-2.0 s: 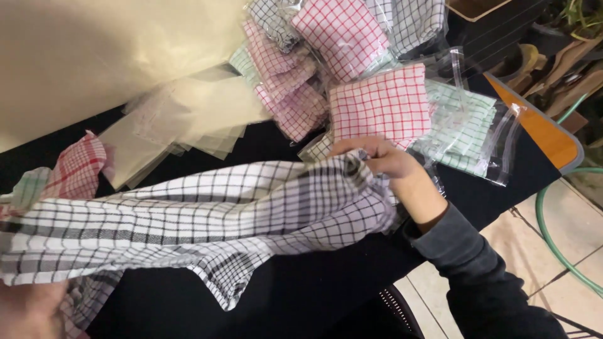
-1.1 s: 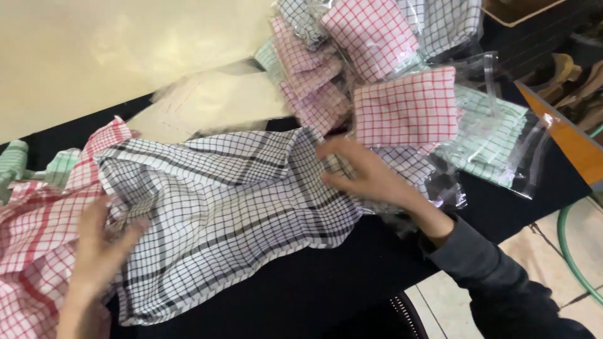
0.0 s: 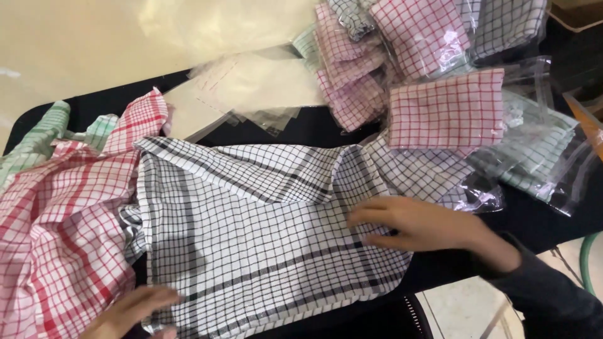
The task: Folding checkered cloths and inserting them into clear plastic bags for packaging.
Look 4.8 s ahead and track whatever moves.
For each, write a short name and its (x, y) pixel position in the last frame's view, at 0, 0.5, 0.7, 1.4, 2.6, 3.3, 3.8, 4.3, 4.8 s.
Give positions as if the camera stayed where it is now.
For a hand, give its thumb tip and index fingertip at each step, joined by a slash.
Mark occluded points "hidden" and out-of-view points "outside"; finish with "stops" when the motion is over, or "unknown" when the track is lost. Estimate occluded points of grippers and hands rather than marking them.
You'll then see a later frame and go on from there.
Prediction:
black-and-white checkered cloth: (269, 235) (270, 222) (272, 220) (254, 213) (253, 183) (252, 177) (248, 194) (256, 212) (258, 206)
left hand: (176, 333)/(184, 298) outside/(218, 306) outside/(191, 337) (169, 329)/(174, 317) (158, 156)/(142, 151) (133, 152)/(138, 144) (122, 187)/(122, 161) (142, 266)/(149, 238) (163, 271)/(159, 249)
right hand: (365, 244)/(345, 226) (349, 102)/(349, 85) (331, 206)/(324, 202) (388, 248)/(376, 248) (310, 146)/(304, 132) (309, 116)/(314, 105) (335, 127)/(340, 122) (369, 204)/(369, 200) (360, 209)/(362, 203)

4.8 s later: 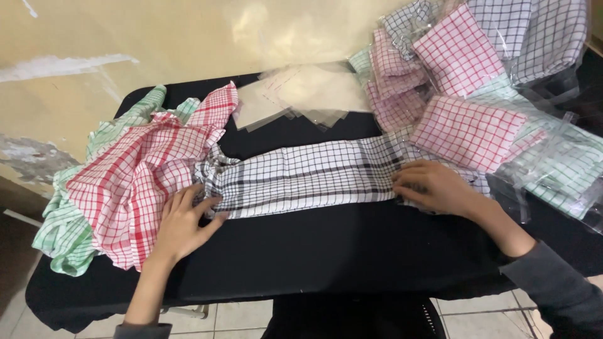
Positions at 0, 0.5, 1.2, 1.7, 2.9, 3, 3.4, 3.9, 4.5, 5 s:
black-and-white checkered cloth: (306, 177) (307, 179) (312, 170) (302, 180) (315, 179) (314, 175) (291, 181) (294, 182) (327, 170) (328, 171)
left hand: (221, 217)/(220, 201) (243, 153)/(247, 145) (332, 194)/(337, 181) (321, 147)/(332, 158) (329, 156)/(316, 136) (314, 147)/(312, 134) (283, 150)/(280, 138) (294, 161)/(302, 137) (279, 155)/(286, 143) (297, 167)/(303, 164)
right hand: (394, 192)/(396, 189) (376, 152)/(380, 125) (380, 147)/(384, 120) (357, 131)/(349, 114) (369, 152)/(376, 154) (361, 144)/(367, 145) (306, 171)/(298, 166) (334, 172)/(336, 161) (362, 153)/(357, 130) (352, 153)/(344, 134)

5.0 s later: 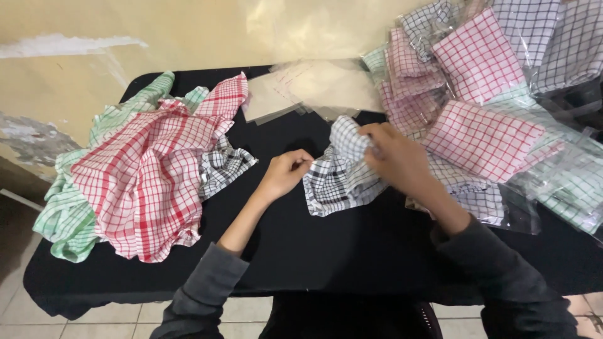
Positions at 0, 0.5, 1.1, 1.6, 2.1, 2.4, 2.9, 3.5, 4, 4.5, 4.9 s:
black-and-white checkered cloth: (344, 171) (355, 172) (319, 177) stops
left hand: (309, 165)/(315, 163) (317, 176)/(322, 160) (278, 156)/(284, 141) (383, 167)/(373, 154) (458, 209)/(462, 213) (484, 236)/(465, 218) (491, 261)/(470, 226) (294, 100)/(293, 87) (289, 89)/(286, 72) (283, 144)/(283, 134) (287, 131)/(291, 129)
right hand: (368, 154)/(361, 134) (397, 164)/(392, 151) (319, 186)/(310, 167) (339, 64)/(334, 50) (388, 67)/(388, 48) (397, 67)/(393, 44) (366, 38)/(351, 25) (229, 282)/(198, 264) outside (332, 105)/(336, 89) (342, 99)/(341, 94)

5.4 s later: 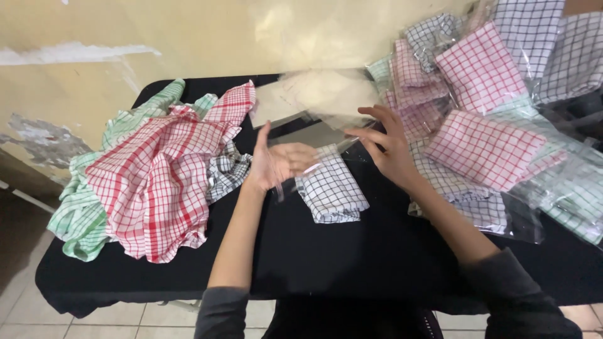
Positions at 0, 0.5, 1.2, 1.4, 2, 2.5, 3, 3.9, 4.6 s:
black-and-white checkered cloth: (332, 186) (332, 186) (327, 186) (338, 185) (360, 178) (348, 176) (351, 168) (350, 170) (350, 154)
clear plastic bag: (313, 151) (321, 143) (286, 141) (283, 139) (287, 139) (299, 139) (321, 137) (323, 134) (335, 134)
left hand: (264, 122)/(316, 149) (309, 140)/(312, 138) (276, 128)/(274, 135) (271, 130)/(264, 130) (273, 130)/(261, 117) (281, 132)/(267, 117) (312, 137)/(304, 118) (311, 136)/(302, 111) (331, 145)/(324, 118)
right hand: (358, 134)/(345, 129) (366, 137)/(377, 116) (332, 186)/(339, 174) (345, 179)/(341, 164) (350, 201)/(360, 174) (352, 178)/(339, 174) (356, 173)/(343, 160) (354, 180)/(333, 160) (360, 163)/(345, 141)

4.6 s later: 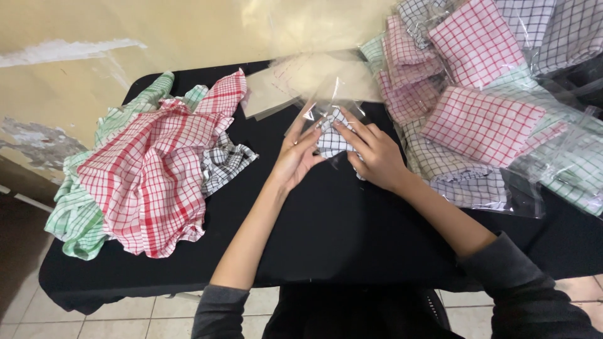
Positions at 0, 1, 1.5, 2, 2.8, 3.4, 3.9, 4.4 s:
black-and-white checkered cloth: (337, 137) (327, 130) (323, 125) (320, 127) (322, 124) (336, 120) (519, 52) (523, 67)
clear plastic bag: (325, 118) (318, 127) (313, 123) (314, 126) (324, 128) (336, 121) (519, 52) (523, 67)
left hand: (320, 129)/(313, 102) (303, 122)/(309, 121) (318, 123)/(321, 125) (349, 150)/(342, 139) (310, 125)/(312, 121) (323, 132)/(312, 129) (322, 135)/(325, 123) (307, 140)/(309, 129)
right hand: (351, 146)/(334, 124) (348, 131)/(361, 106) (340, 142)/(350, 125) (338, 143)/(346, 124) (336, 142)/(339, 136) (362, 123)/(371, 97) (553, 66)/(586, 51) unknown

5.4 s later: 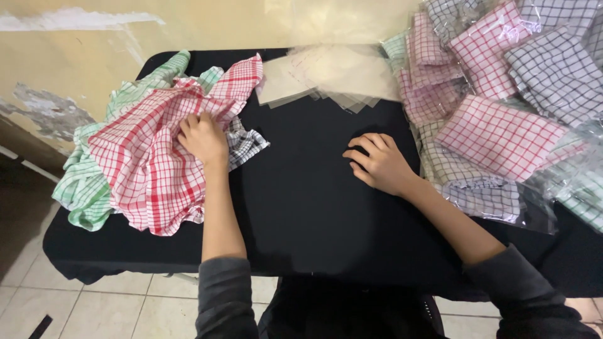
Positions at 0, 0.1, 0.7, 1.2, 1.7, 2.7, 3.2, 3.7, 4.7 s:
red-and-white checkered cloth: (155, 155) (160, 156) (286, 174) (311, 183) (350, 177) (317, 207) (325, 152) (321, 158) (346, 198)
left hand: (211, 119)/(207, 119) (221, 107)/(219, 109) (355, 150)/(355, 144) (332, 140)/(334, 131) (295, 171)/(297, 160) (266, 180)/(260, 166) (271, 126)/(258, 103) (243, 190)/(247, 185) (377, 141)/(369, 104)
right hand: (352, 163)/(349, 156) (352, 162)/(349, 154) (355, 172)/(353, 154) (359, 158)/(361, 117) (392, 179)/(383, 160) (410, 115)/(413, 130) (402, 115)/(419, 83) (414, 178)/(412, 164) (341, 306)/(336, 300)

